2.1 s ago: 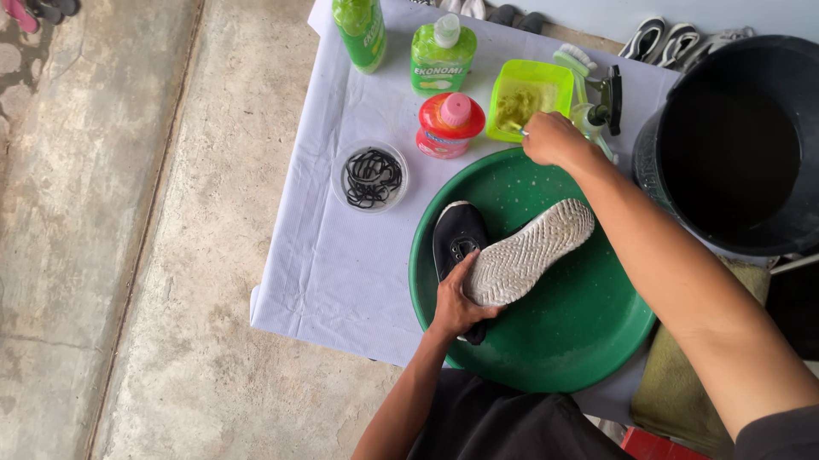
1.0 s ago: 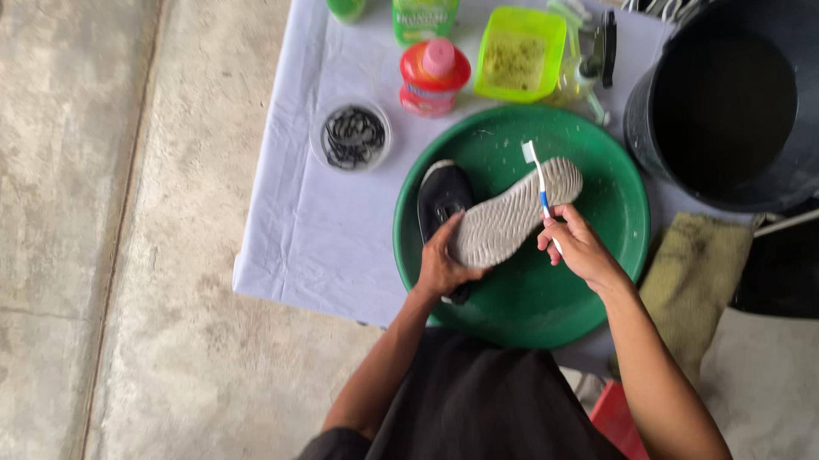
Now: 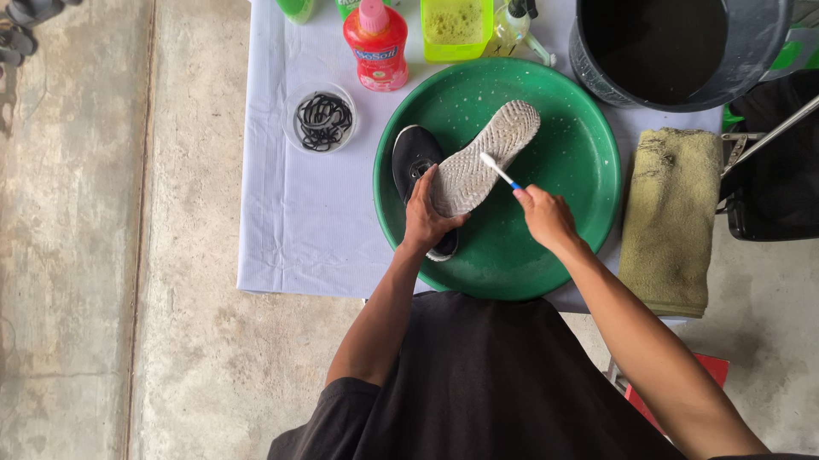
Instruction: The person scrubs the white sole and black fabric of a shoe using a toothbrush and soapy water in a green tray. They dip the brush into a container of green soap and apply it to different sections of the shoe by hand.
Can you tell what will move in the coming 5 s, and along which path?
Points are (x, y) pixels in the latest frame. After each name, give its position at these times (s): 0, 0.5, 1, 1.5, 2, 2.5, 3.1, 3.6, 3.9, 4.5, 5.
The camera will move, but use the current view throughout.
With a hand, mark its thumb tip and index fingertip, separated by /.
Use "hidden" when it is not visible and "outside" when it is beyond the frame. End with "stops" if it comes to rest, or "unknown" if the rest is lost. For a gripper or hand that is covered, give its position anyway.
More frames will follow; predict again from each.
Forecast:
white and blue toothbrush: (513, 184) (505, 194) (489, 210) (514, 180) (510, 223) (506, 227) (488, 234) (521, 189) (498, 223) (495, 228) (507, 200)
black shoe with white treaded sole: (485, 158) (483, 157) (478, 154) (479, 164) (486, 191) stops
left hand: (465, 217)/(434, 165) (464, 216)/(433, 164) (469, 215)/(428, 169) (463, 221)/(430, 172) (450, 239)/(442, 178) (452, 240)/(443, 178) stops
right hand: (515, 188)/(526, 204) (512, 200)/(525, 215) (496, 214)/(510, 227) (522, 183)/(535, 202) (522, 237)/(509, 215) (515, 233)/(523, 240) (498, 241)/(499, 249) (524, 198)/(530, 203) (507, 229)/(514, 245) (504, 233)/(517, 253) (511, 206)/(522, 226)

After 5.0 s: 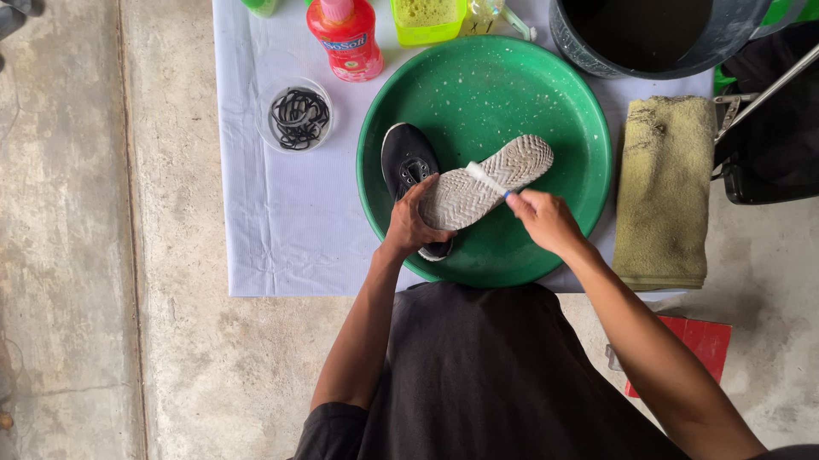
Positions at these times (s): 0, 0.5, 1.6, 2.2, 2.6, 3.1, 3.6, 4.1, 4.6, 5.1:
white and blue toothbrush: (504, 192) (495, 202) (510, 200) (518, 200) (485, 226) (503, 202) (518, 179) (514, 183) (500, 201) (489, 211)
right hand: (509, 197)/(522, 217) (502, 208)/(507, 224) (521, 207)/(522, 210) (531, 211)/(531, 216) (498, 235)/(500, 239) (517, 214)/(518, 221) (527, 189)/(529, 197) (524, 190)/(530, 201) (511, 208)/(516, 216) (502, 218)/(505, 226)

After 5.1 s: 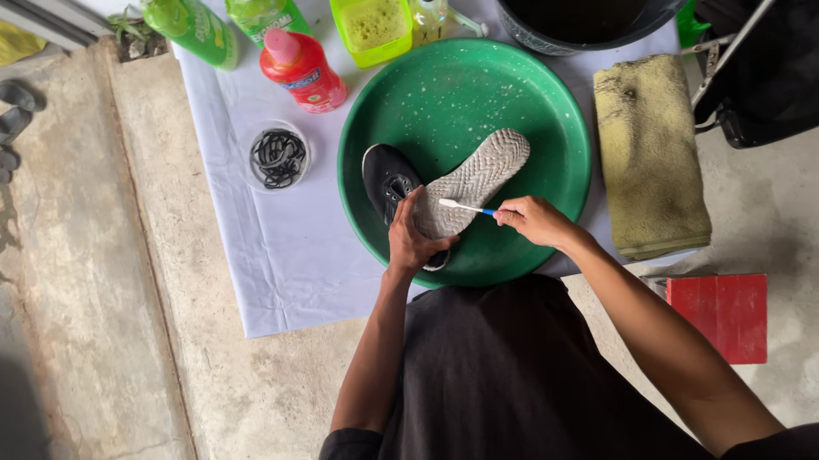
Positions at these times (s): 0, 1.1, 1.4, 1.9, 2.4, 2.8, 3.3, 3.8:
white and blue toothbrush: (482, 211) (517, 156) (495, 195) (500, 206) (504, 194) (498, 207) (494, 194) (500, 191)
right hand: (496, 215)/(502, 223) (525, 163)/(532, 171) (504, 200)/(516, 210) (511, 210)/(525, 224) (512, 200)/(523, 210) (512, 210)/(525, 227) (501, 199)/(516, 209) (510, 195)/(526, 211)

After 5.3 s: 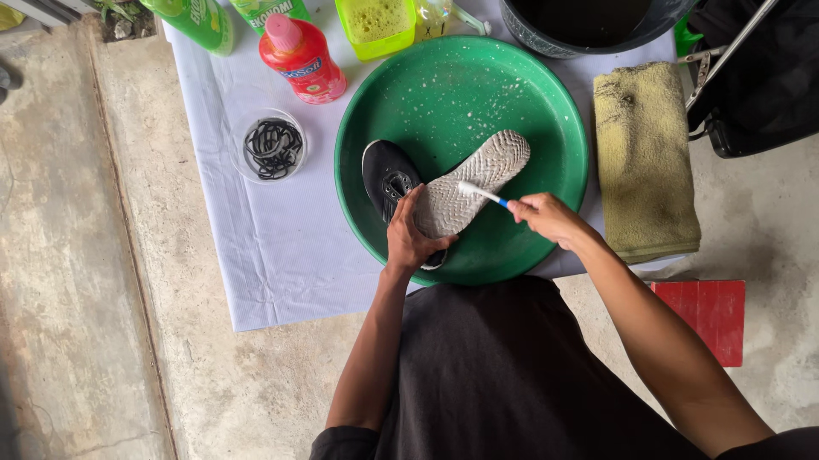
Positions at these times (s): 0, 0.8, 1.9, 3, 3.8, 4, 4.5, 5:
white and blue toothbrush: (498, 199) (505, 192) (493, 202) (486, 206) (492, 206) (509, 189) (482, 229) (518, 176)
right hand: (509, 203)/(519, 223) (517, 198)/(535, 220) (504, 217)/(488, 193) (493, 220)/(478, 199) (502, 217)/(487, 199) (519, 198)/(505, 186) (493, 237)/(479, 223) (531, 200)/(529, 176)

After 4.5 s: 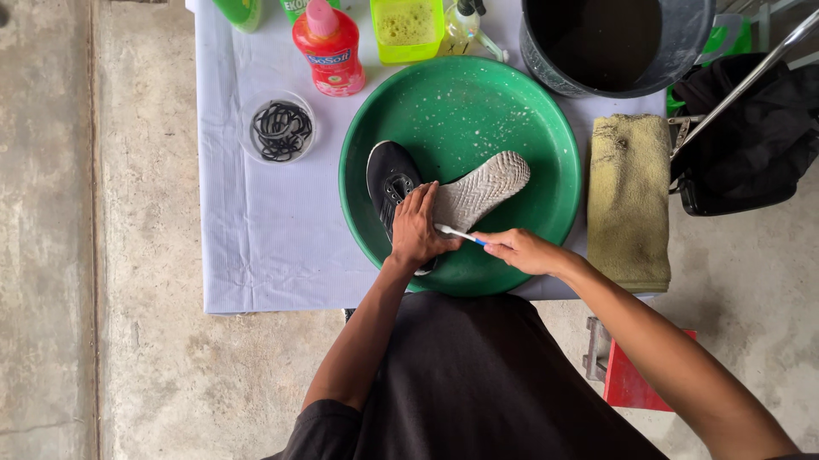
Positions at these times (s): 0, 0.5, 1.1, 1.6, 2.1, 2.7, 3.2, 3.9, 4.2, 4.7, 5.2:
white and blue toothbrush: (475, 239) (513, 195) (522, 201) (542, 191) (517, 205) (484, 144) (435, 47) (436, 58) (498, 138) (514, 213) (517, 211)
right hand: (485, 248)/(472, 234) (523, 218)/(523, 196) (524, 219)/(525, 197) (549, 204)/(544, 187) (529, 215)/(514, 205) (505, 152)/(494, 144) (443, 54)/(443, 53) (447, 63)/(442, 61) (514, 147)/(514, 150) (527, 217)/(532, 227) (530, 215)/(534, 223)

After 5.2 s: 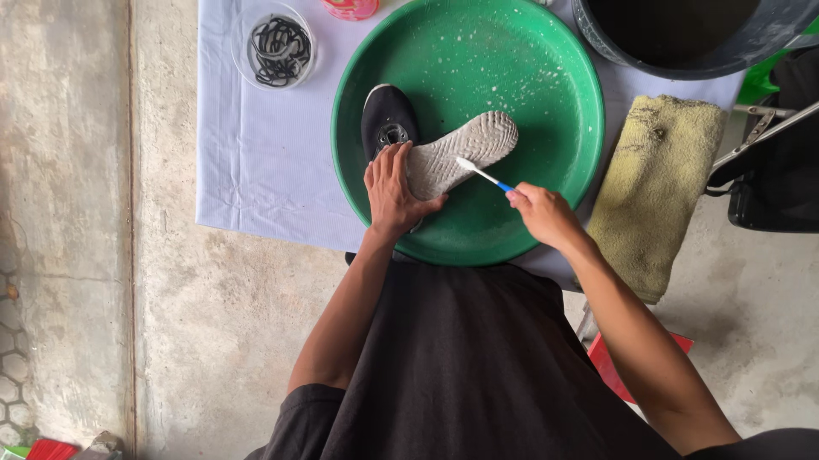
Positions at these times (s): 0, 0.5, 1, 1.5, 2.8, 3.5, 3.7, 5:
white and blue toothbrush: (499, 184) (495, 168) (517, 171) (522, 147) (521, 171) (532, 176) (505, 194) (501, 184)
left hand: (442, 199)/(406, 142) (442, 198)/(408, 143) (442, 198)/(408, 142) (441, 201)/(409, 144) (448, 195)/(427, 143) stops
right hand: (510, 192)/(514, 200) (507, 175)/(514, 195) (528, 178)/(547, 207) (534, 155)/(556, 186) (525, 180)/(534, 212) (539, 185)/(545, 218) (512, 202)/(528, 229) (506, 186)/(522, 214)

